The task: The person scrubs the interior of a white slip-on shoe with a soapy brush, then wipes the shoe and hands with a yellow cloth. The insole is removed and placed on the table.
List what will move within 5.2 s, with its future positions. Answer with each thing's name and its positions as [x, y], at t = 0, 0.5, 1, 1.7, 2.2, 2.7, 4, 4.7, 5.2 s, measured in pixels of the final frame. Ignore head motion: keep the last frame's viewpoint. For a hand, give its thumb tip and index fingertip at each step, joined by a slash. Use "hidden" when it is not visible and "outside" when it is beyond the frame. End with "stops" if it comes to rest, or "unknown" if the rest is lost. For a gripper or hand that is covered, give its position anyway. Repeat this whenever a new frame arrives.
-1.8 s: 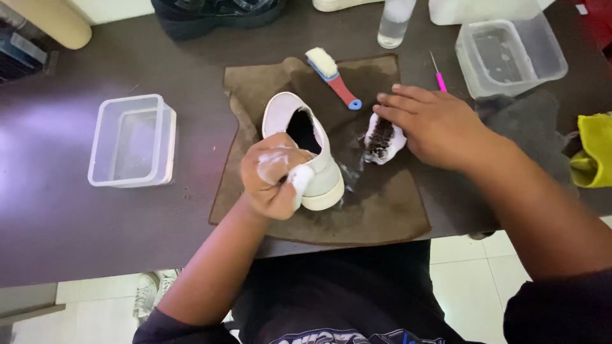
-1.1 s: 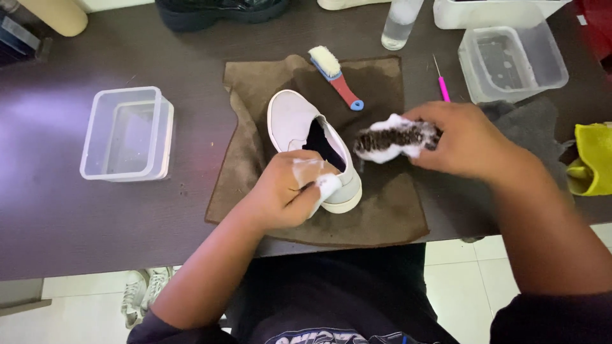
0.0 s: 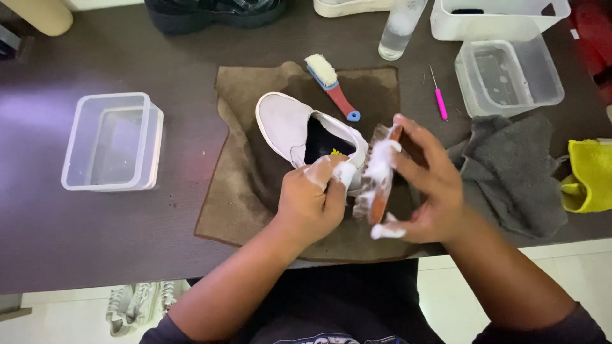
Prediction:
white slip-on shoe: [311, 140] [304, 137] [303, 136] [294, 134] [296, 130] [295, 126] [292, 132] stops
soapy wooden scrub brush: [380, 174] [381, 165] [398, 155] [363, 176] [385, 140] [369, 152] [385, 130] [370, 139] [371, 137]
left hand: [334, 179]/[346, 165] [339, 171]/[346, 163] [348, 166]/[350, 155] [339, 144]/[350, 143] [341, 152]/[349, 153] [338, 142]/[340, 153] [337, 136]/[347, 138] [339, 135]/[343, 129] [341, 135]/[346, 125]
right hand: [376, 238]/[390, 155] [365, 208]/[389, 146] [402, 172]/[412, 131] [340, 220]/[364, 159] [358, 174]/[394, 125] [350, 182]/[377, 141] [358, 154]/[399, 109] [342, 171]/[384, 117] [345, 168]/[383, 115]

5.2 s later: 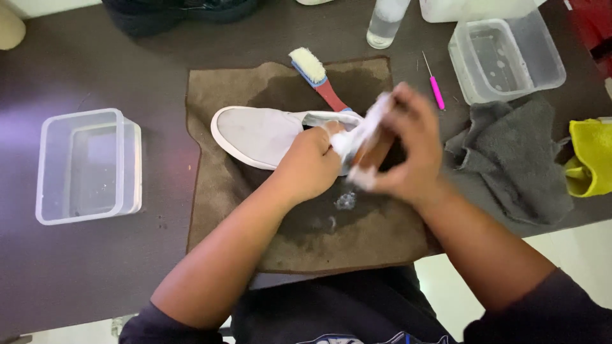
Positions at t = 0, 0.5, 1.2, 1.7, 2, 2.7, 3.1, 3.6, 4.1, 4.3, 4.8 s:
soapy wooden scrub brush: [373, 140] [357, 174] [361, 167] [367, 152] [364, 157] [353, 170] [384, 126] [348, 178] [369, 137] [377, 157] [367, 173]
left hand: [341, 141]/[344, 127] [341, 140]/[343, 133] [340, 139]/[341, 137] [338, 138]/[340, 136] [338, 146]/[341, 133] [336, 142]/[338, 134] [335, 152]/[343, 144] [335, 143]/[344, 134] [330, 146]/[336, 133] [330, 165]/[342, 145] [335, 158]/[347, 142]
right hand: [347, 175]/[385, 115] [336, 214]/[348, 158] [346, 207]/[366, 144] [343, 195]/[370, 127] [345, 207]/[365, 137] [345, 208]/[352, 147] [360, 152]/[404, 90] [337, 213]/[344, 159] [345, 178]/[390, 102] [367, 163]/[373, 114] [358, 212]/[363, 150]

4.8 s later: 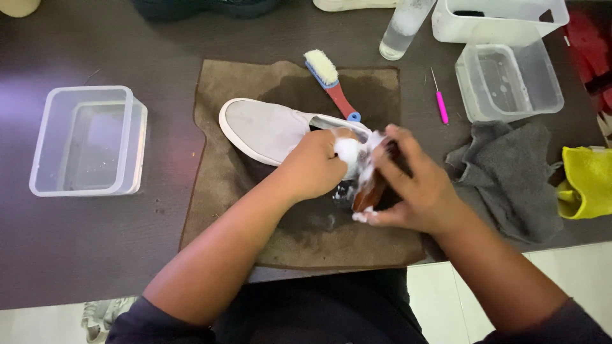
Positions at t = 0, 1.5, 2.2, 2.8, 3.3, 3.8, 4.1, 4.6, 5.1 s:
soapy wooden scrub brush: [372, 176] [376, 131] [389, 119] [388, 118] [356, 178] [384, 126] [387, 123] [356, 170] [384, 124]
left hand: [344, 158]/[355, 143] [339, 142]/[348, 141] [341, 142]/[351, 144] [340, 141]/[351, 135] [345, 139]/[355, 133] [344, 142]/[351, 141] stops
right hand: [359, 214]/[371, 152] [358, 167]/[387, 109] [368, 152]/[403, 93] [365, 149]/[402, 94] [344, 212]/[347, 163] [364, 157]/[400, 93] [366, 156]/[403, 92] [344, 202]/[352, 145] [360, 162]/[401, 96]

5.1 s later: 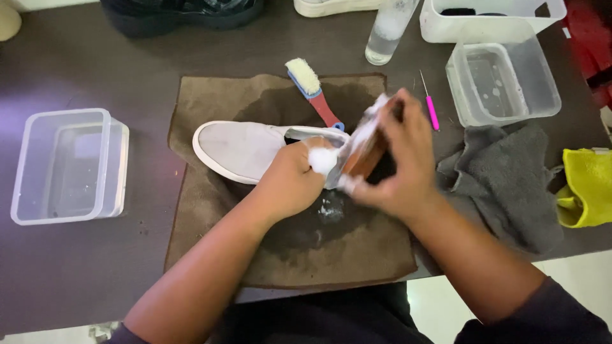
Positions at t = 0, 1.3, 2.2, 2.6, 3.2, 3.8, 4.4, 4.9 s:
soapy wooden scrub brush: [366, 142] [360, 153] [365, 138] [361, 163] [364, 153] [366, 145] [366, 139] [346, 188]
right hand: [345, 181]/[381, 114] [339, 199]/[366, 128] [345, 177]/[374, 110] [342, 210]/[367, 130] [344, 192]/[369, 118] [348, 178]/[376, 113] [345, 175]/[378, 105] [338, 227]/[338, 162]

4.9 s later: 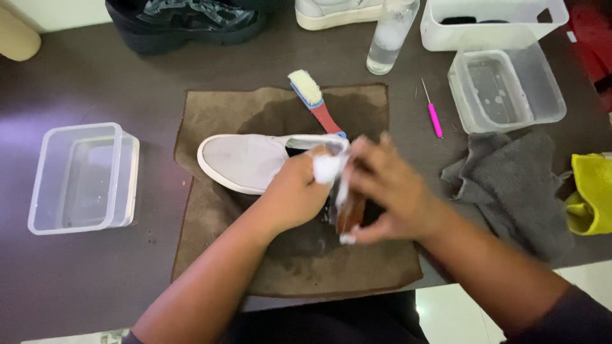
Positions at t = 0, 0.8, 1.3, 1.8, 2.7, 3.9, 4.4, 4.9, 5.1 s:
soapy wooden scrub brush: [349, 196] [373, 155] [356, 180] [351, 186] [366, 160] [363, 163] [344, 196] [368, 154] [350, 180]
right hand: [342, 235]/[341, 171] [350, 191]/[381, 129] [343, 228]/[363, 159] [331, 233]/[349, 165] [345, 202]/[375, 135] [347, 202]/[373, 138] [331, 238]/[344, 181] [345, 193]/[378, 134] [336, 222]/[353, 165]

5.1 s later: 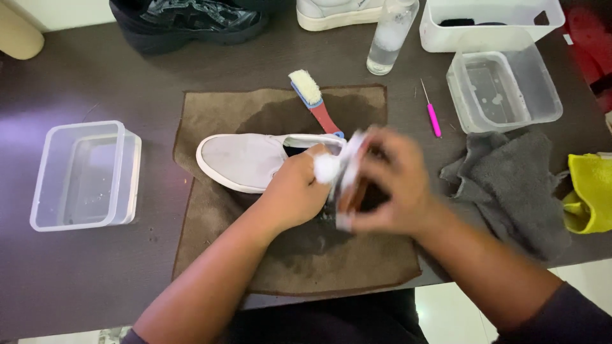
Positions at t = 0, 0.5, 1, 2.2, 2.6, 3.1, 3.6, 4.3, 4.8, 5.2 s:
soapy wooden scrub brush: [351, 179] [351, 181] [352, 181] [357, 172] [371, 145] [348, 193] [367, 159] [352, 187] [371, 149] [347, 189]
right hand: [337, 220]/[354, 164] [331, 224]/[353, 162] [338, 223]/[358, 168] [341, 213]/[362, 157] [350, 179]/[381, 123] [337, 234]/[352, 177] [344, 197]/[373, 139] [337, 228]/[350, 172] [350, 188]/[378, 130] [333, 229]/[342, 174]

